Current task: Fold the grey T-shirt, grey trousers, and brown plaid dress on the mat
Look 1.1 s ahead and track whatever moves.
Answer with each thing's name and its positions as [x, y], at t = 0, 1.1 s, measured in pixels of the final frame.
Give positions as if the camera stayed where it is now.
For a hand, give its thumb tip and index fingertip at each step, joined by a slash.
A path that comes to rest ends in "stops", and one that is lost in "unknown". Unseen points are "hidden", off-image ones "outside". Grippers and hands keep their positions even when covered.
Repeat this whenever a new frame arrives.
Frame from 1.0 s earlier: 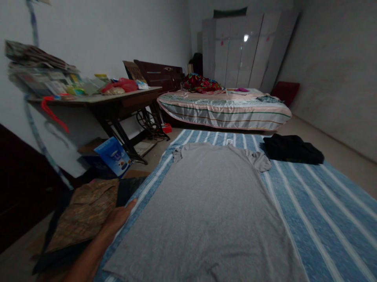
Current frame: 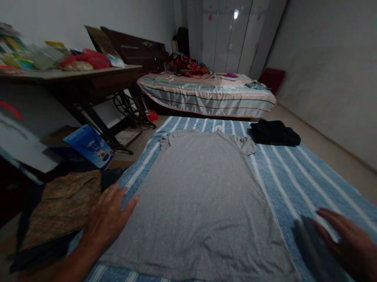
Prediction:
left hand: [135, 197]/[127, 190] [210, 250]/[217, 224]

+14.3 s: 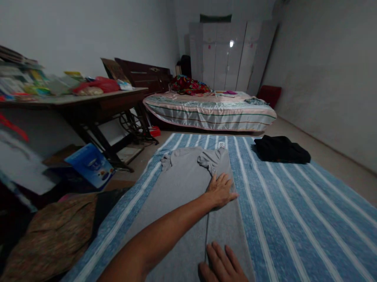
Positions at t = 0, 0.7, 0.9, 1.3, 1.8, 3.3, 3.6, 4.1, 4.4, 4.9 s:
grey T-shirt: [194, 204] [188, 206] [189, 199] [189, 191] [192, 189] stops
left hand: [239, 194]/[232, 182] [232, 204]/[227, 188] [231, 203]/[228, 186] [230, 208]/[226, 192] [200, 158]/[199, 158] [204, 154]/[202, 151] [205, 156]/[203, 154] [207, 158]/[206, 154] [206, 155]/[206, 151] [200, 153]/[198, 152]

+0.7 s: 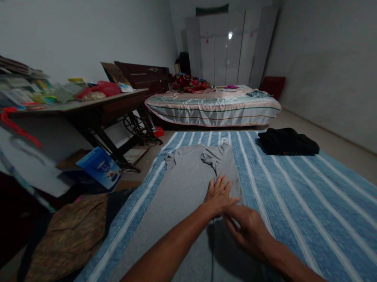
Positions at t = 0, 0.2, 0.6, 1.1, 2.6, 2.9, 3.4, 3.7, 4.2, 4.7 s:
grey T-shirt: [193, 202] [194, 196] [194, 188] [197, 185] stops
left hand: [238, 199]/[232, 183] [237, 198]/[233, 181] [235, 202]/[231, 187] [203, 155]/[202, 155] [206, 150]/[205, 148] [208, 152]/[206, 150] [210, 154]/[209, 151] [209, 151]/[209, 147] [203, 149]/[201, 149] [214, 155]/[213, 151]
right hand: [227, 218]/[224, 223] [222, 166]/[219, 163] [216, 160]/[218, 156] [215, 161]/[218, 156] [209, 169]/[215, 155] [208, 169]/[215, 155] [208, 168]/[215, 155] [209, 168]/[215, 155] [209, 168]/[214, 155] [214, 160]/[217, 151]

